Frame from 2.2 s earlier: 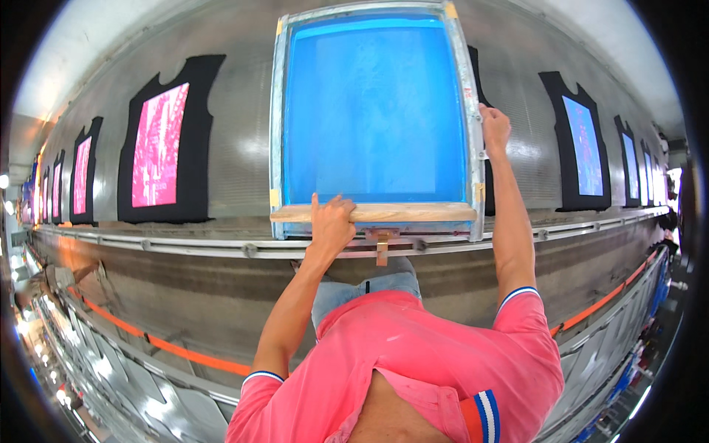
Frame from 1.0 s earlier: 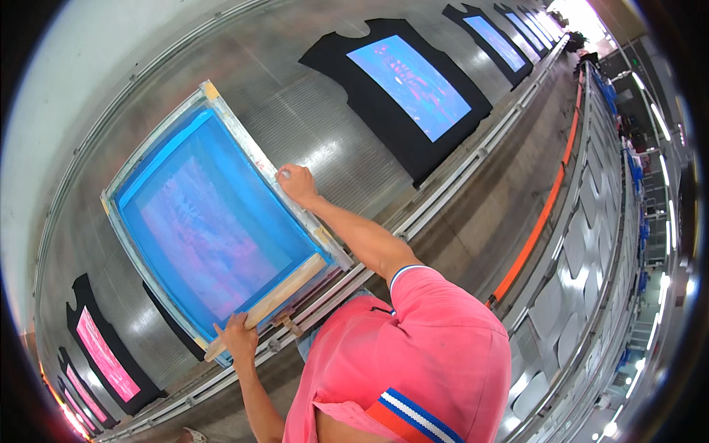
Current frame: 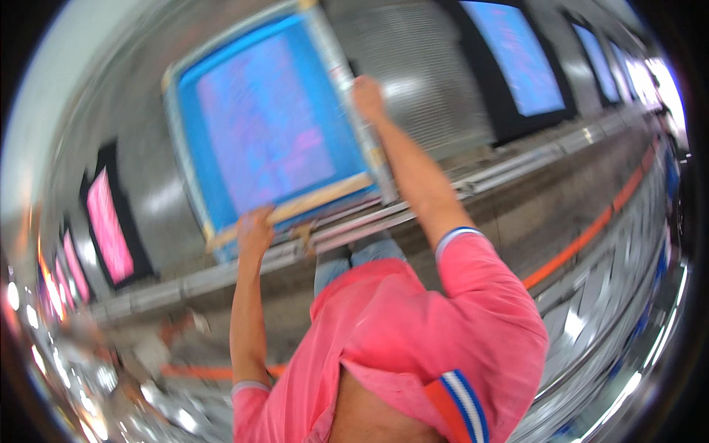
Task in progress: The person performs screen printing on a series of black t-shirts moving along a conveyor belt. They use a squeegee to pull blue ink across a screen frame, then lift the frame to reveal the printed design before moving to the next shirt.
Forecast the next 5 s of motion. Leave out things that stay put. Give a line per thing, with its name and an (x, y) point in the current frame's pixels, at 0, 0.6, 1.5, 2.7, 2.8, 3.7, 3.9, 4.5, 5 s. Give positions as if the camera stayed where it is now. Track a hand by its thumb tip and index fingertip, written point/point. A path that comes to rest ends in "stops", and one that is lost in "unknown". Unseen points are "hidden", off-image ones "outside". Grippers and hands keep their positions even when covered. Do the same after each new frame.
wooden squeegee: (291, 209) (295, 196) (242, 48) (292, 214) (285, 198) (237, 51) (244, 71) (284, 201) (297, 209)
left hand: (269, 223)/(273, 206) (272, 208)/(275, 203) (197, 81)/(202, 73) (241, 239)/(244, 226) (235, 224)/(239, 210) (190, 79)/(196, 71) (194, 103)/(202, 92) (233, 229)/(236, 211) (251, 235)/(242, 222)
right hand: (359, 84)/(359, 82) (366, 78)/(365, 78) (295, 22)/(291, 22) (351, 191)/(345, 187) (347, 173)/(344, 172) (291, 23)/(292, 20) (297, 47)/(293, 45) (347, 180)/(336, 172) (328, 162)/(333, 135)

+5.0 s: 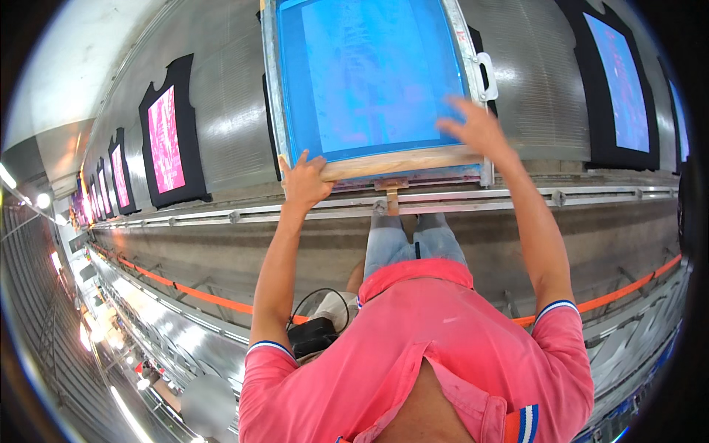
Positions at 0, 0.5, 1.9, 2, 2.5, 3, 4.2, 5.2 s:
screen printing frame with blue mesh: (371, 69) (374, 77) (276, 53) (277, 54) (245, 72) (181, 129) (176, 143) (173, 147)
wooden squeegee: (388, 164) (386, 165) (276, 122) (274, 123) (242, 161) (204, 206) (189, 210) (184, 182)
left hand: (331, 179)/(325, 163) (343, 174)/(349, 155) (260, 129)/(254, 122) (259, 129)/(258, 125) (233, 169)/(232, 163) (188, 219)/(185, 208) (176, 213)/(180, 206) (171, 189)/(175, 186)
right hand: (439, 125)/(447, 99) (475, 55)/(479, 55) (307, 48)/(311, 44) (310, 41)/(314, 37) outside (215, 92)/(223, 85) (214, 116)/(219, 113) (182, 122)/(194, 118)

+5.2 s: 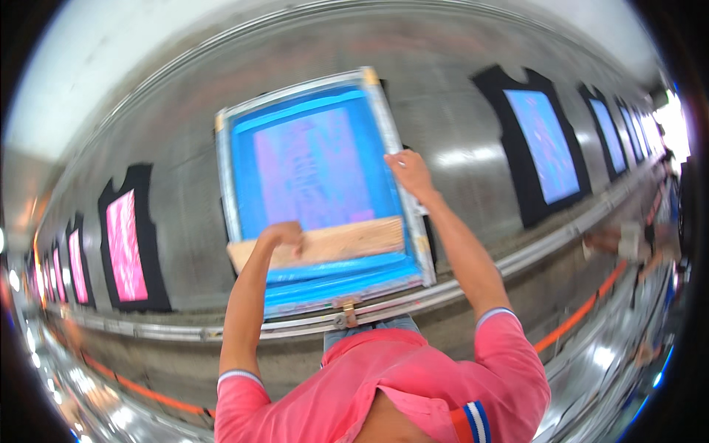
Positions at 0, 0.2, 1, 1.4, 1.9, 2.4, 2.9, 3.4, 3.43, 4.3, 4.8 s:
wooden squeegee: (321, 245) (313, 186) (302, 134) (317, 219) (334, 285) (320, 204) (299, 110) (309, 160) (310, 167) (338, 288) (338, 284)
left hand: (295, 253)/(297, 250) (295, 191)/(296, 188) (251, 155)/(259, 144) (264, 238)/(272, 223) (280, 298)/(286, 286) (267, 222)/(273, 213) (248, 128)/(253, 121) (253, 182)/(259, 167) (254, 188)/(260, 173) (282, 304)/(288, 292) (314, 295)/(316, 278)
right hand: (385, 162)/(388, 163) (361, 172)/(362, 162) (359, 119)/(352, 116) (380, 203)/(372, 197) (396, 276)/(389, 268) (381, 191)/(374, 189) (354, 95)/(349, 93) (366, 148)/(357, 141) (368, 155)/(359, 147) (385, 286)/(385, 269) (408, 169)/(413, 166)

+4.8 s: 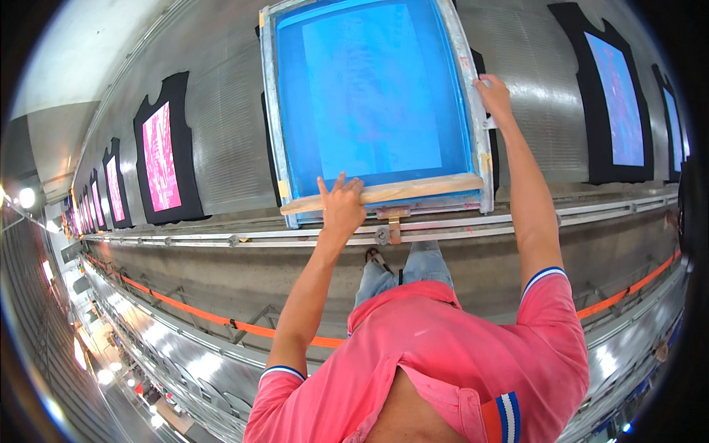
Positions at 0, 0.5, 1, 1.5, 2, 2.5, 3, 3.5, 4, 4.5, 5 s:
screen printing frame with blue mesh: (371, 97) (367, 95) (257, 113) (188, 143) (173, 151) stops
wooden squeegee: (383, 193) (384, 194) (275, 200) (203, 212) (185, 214) (184, 211) (178, 206) (173, 210) (173, 216) (173, 214) (179, 208)
left hand: (355, 202)/(360, 183) (358, 204)/(365, 190) (259, 209)/(264, 197) (189, 220)/(191, 211) (172, 219)/(176, 212) (176, 214)/(176, 209) (172, 208)/(173, 202) (171, 214)/(166, 213) (168, 217)/(165, 216) (170, 218)/(165, 214) (169, 220)/(170, 209)
right hand: (474, 78)/(480, 77) (487, 69)/(492, 75) (360, 62)/(376, 63) (230, 123)/(238, 118) (211, 134)/(216, 131) (209, 133)/(213, 132) (196, 144)/(206, 132) (302, 204)/(306, 209) (300, 211)/(306, 217) (291, 192)/(297, 198) (202, 135)/(210, 125)

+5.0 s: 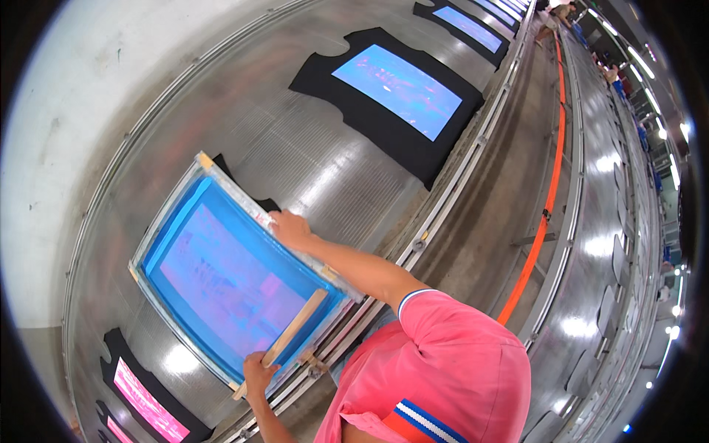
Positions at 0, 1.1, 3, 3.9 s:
wooden squeegee: (282, 343) (288, 335) (261, 327) (219, 281)
left hand: (280, 368)/(269, 355) (273, 348)/(272, 346) (234, 364)/(232, 351) (193, 323)/(194, 313)
right hand: (273, 223)/(272, 213) (286, 212)/(288, 206) (299, 280)/(288, 280) (253, 235)/(249, 235)

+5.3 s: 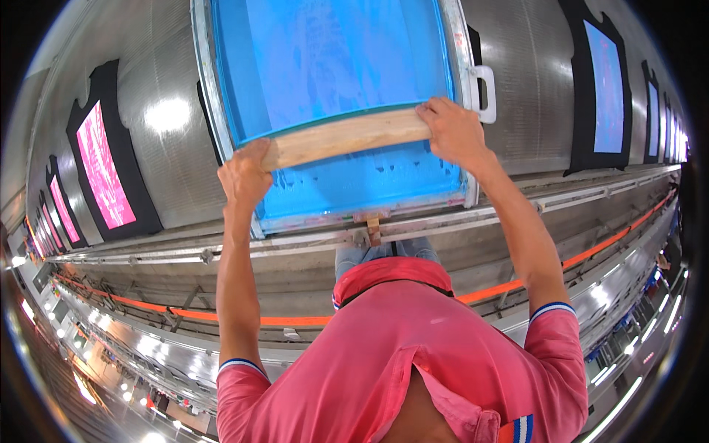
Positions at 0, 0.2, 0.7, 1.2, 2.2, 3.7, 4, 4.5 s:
screen printing frame with blue mesh: (332, 83) (332, 83) (332, 83) (336, 77) (156, 124) (112, 163) stops
wooden squeegee: (346, 137) (356, 188) (359, 189) (359, 193) (188, 213) (144, 228) (143, 222) (138, 191)
left hand: (257, 162)/(267, 138) (275, 207)/(283, 187) (302, 209)/(297, 189) (326, 205)/(331, 188) (173, 220)/(175, 214) (131, 234)/(134, 227) (130, 228)/(134, 222) (123, 204)/(126, 197)
right hand: (436, 126)/(425, 111) (439, 177)/(431, 164) (452, 117)/(467, 86) (474, 57)/(471, 60) (256, 58)/(264, 57) (154, 130)/(164, 131) (155, 128)/(164, 128) (130, 140)/(141, 130)

